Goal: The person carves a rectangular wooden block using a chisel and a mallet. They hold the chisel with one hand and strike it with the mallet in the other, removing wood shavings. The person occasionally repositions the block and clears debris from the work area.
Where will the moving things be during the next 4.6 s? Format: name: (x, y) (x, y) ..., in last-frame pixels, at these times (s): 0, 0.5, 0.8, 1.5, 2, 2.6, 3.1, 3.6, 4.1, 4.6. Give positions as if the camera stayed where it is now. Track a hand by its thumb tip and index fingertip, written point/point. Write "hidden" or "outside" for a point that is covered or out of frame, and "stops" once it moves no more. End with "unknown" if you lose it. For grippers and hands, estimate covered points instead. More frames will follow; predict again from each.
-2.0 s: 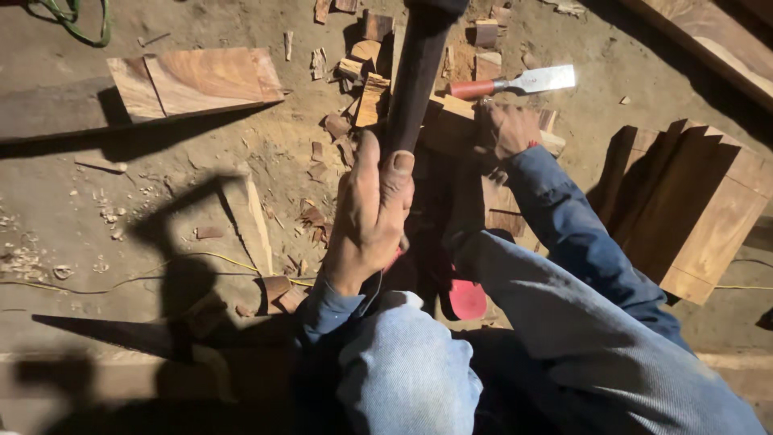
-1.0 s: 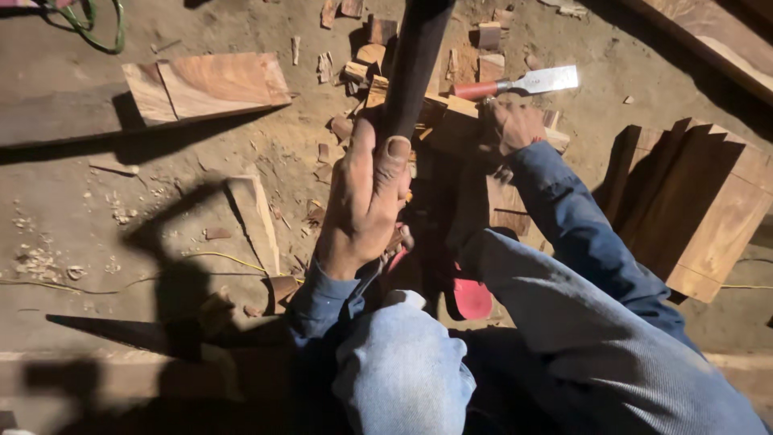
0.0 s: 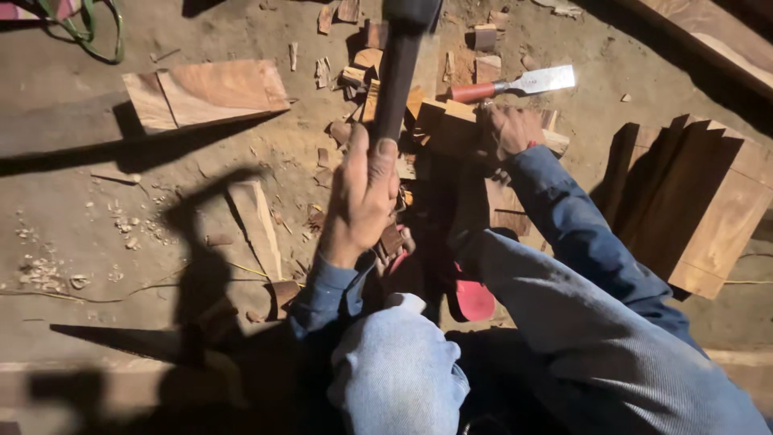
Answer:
metal adze with dark wooden handle: (399, 70) (398, 87) (425, 144) (428, 110) (417, 105) (417, 89) (410, 91) (398, 135) (348, 187) (356, 190)
left hand: (383, 157)/(388, 158) (390, 160)/(395, 161) (415, 180)/(410, 173) (413, 164)/(402, 154) (404, 161)/(406, 170) (397, 164)/(396, 154) (397, 157)/(401, 165) (391, 187)/(397, 187) (349, 235)/(326, 217) (367, 248)/(345, 225)
right hand: (491, 138)/(491, 113) (490, 134)/(491, 108) (488, 133)/(491, 105) (485, 130)/(488, 109) (494, 126)/(488, 102) (496, 131)/(494, 112) (496, 128)/(494, 103) (481, 138)/(484, 98) (453, 129)/(470, 81) (480, 122)/(479, 105)

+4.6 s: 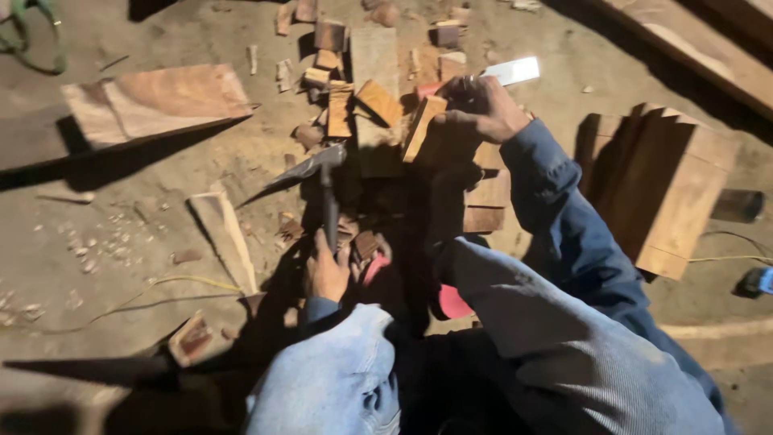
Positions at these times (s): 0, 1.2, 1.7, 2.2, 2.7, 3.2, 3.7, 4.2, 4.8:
metal adze with dark wooden handle: (329, 193) (328, 193) (332, 194) (335, 189) (333, 195) (326, 157) (371, 134) (375, 112) (364, 97)
rectangular wooden block with notched ends: (449, 127) (499, 126) (422, 136) (444, 124) (448, 121) (450, 132) stops
left hand: (344, 251)/(320, 230) (343, 246)/(318, 228) (344, 242)/(323, 228) (347, 238)/(324, 222) (347, 235)/(320, 224) (325, 221)/(329, 223) (372, 203)/(376, 201) (377, 190)/(382, 186) (361, 195)/(372, 184)
right hand: (446, 119)/(444, 102) (538, 72)/(497, 68) (405, 147)/(399, 114) (456, 150)/(446, 101) (464, 115)/(451, 84) (452, 150)/(449, 107) stops

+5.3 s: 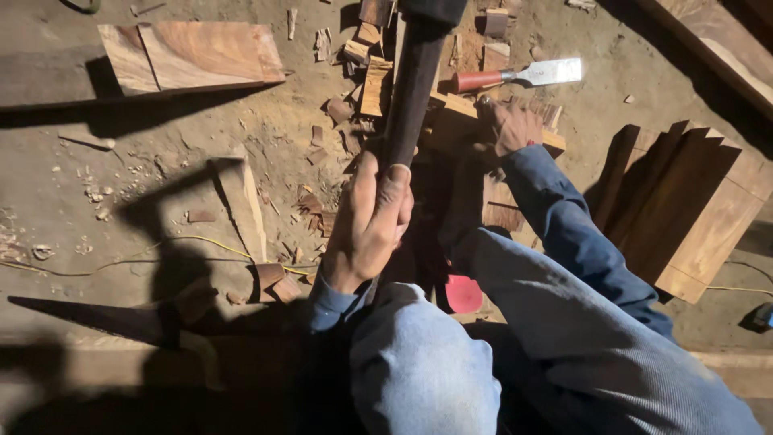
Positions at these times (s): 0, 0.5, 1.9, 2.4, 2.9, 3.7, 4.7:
metal adze with dark wooden handle: (415, 73) (406, 69) (421, 77) (411, 83) (406, 91) (346, 173) (353, 188)
rectangular wooden block with notched ends: (481, 129) (480, 129) (478, 128) (477, 129) (477, 128) (471, 112) (447, 110)
left hand: (396, 178)/(404, 179) (390, 169)/(403, 165) (400, 170)/(411, 160) (393, 171)/(403, 170) (393, 173)/(402, 168) (349, 230)/(327, 212) (358, 243)/(337, 225)
right hand: (478, 149)/(492, 101) (478, 150)/(491, 100) (474, 147)/(488, 100) (473, 146)/(489, 102) (472, 145)/(490, 104) (480, 127)/(485, 80) (445, 82)/(424, 52)

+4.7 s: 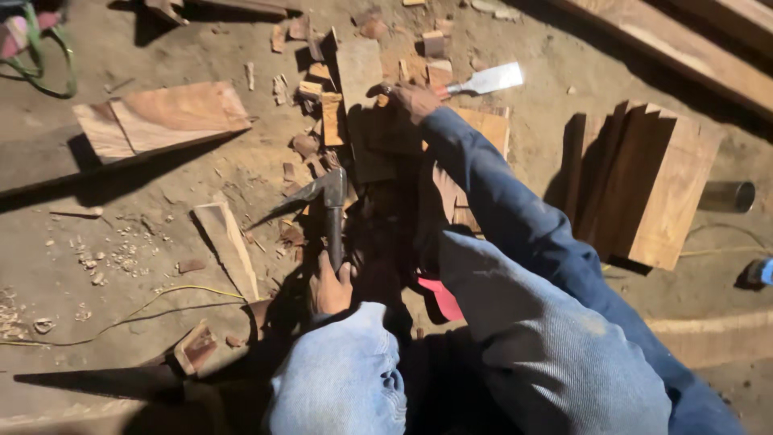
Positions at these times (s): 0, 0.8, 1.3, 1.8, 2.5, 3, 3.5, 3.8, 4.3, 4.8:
metal adze with dark wooden handle: (333, 214) (319, 206) (306, 198) (306, 198) (306, 198) (306, 198) (334, 209) (330, 211) (275, 154) (236, 177)
rectangular wooden block with notched ends: (405, 127) (413, 117) (435, 152) (423, 133) (425, 159) (412, 156) stops
wide chisel with red handle: (464, 87) (464, 87) (464, 87) (464, 87) (464, 87) (464, 87) (462, 83) (444, 43) (465, 26) (415, 71)
left hand: (346, 267)/(323, 252) (386, 180)/(370, 166) (391, 171)/(391, 141) (363, 132)/(380, 107) (368, 153)/(386, 129) (360, 161)/(351, 131) (348, 234)/(329, 226) (339, 221)/(343, 216) (312, 196)/(319, 200) (323, 171)/(315, 137)
right hand: (401, 103)/(375, 79) (492, 71)/(488, 42) (496, 150)/(493, 133) (488, 155)/(493, 142) (494, 163)/(500, 148) (510, 149)/(503, 121) (433, 97)/(426, 89) (433, 86)/(437, 47) (449, 41)/(448, 49) (390, 80)/(404, 78)

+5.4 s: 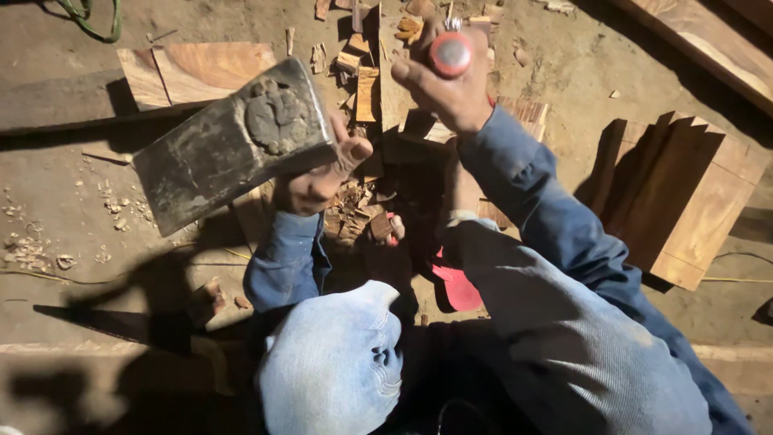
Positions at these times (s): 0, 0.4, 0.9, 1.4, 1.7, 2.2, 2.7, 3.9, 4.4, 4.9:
metal adze with dark wooden handle: (266, 139) (201, 147) (317, 112) (353, 97) (135, 183) (268, 90) (347, 106) (258, 134) (248, 139) (245, 137)
wide chisel with red handle: (451, 57) (426, 87) (424, 109) (411, 112) (404, 114) (408, 107) (415, 117) (479, 35) (488, 41) (467, 44)
left hand: (362, 151)/(349, 119) (149, 270)/(162, 194) (370, 169)/(350, 127) (365, 153)/(351, 141) (184, 253)/(223, 191) (345, 171)/(343, 159) (361, 171)/(345, 167) (345, 126)/(343, 110) (328, 140)/(333, 120) (329, 142)/(338, 136)
right hand: (399, 65)/(424, 73) (380, 99)/(409, 94) (387, 112)/(394, 80) (382, 134)/(386, 89) (381, 140)/(396, 114) (386, 136)/(387, 85) (387, 143)/(391, 104) (427, 40)/(442, 54) (439, 38)/(436, 41) (418, 42)/(425, 51)

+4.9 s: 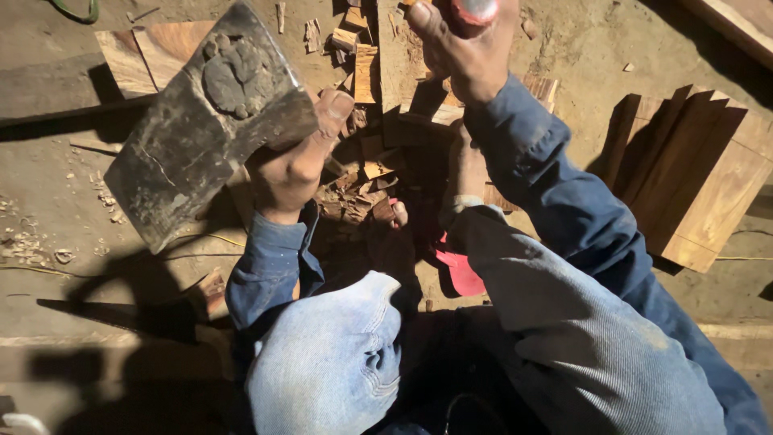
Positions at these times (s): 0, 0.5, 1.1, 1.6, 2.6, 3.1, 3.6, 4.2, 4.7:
metal adze with dark wooden handle: (236, 121) (231, 119) (235, 112) (104, 45) (185, 129) (243, 138) (234, 145) (218, 144) (196, 104)
wide chisel with red handle: (475, 12) (477, 15) (465, 33) (429, 75) (516, 23) (503, 22) (475, 25) (445, 32) (434, 63)
left hand: (326, 124)/(336, 118) (325, 121)/(325, 94) (335, 128)/(348, 121) (295, 189)/(294, 153) (292, 95)/(285, 101) (334, 119)/(335, 96) (326, 124)/(327, 96) (313, 121)/(316, 119) (325, 130)/(318, 118)
right hand: (421, 10)/(428, 21) (422, 16)/(424, 23) (407, 34)/(424, 48) (388, 90)/(418, 83) (468, 17)/(477, 40) (455, 17)/(456, 31) (429, 20)/(422, 29) (394, 35)/(398, 45) (393, 72)/(402, 43)

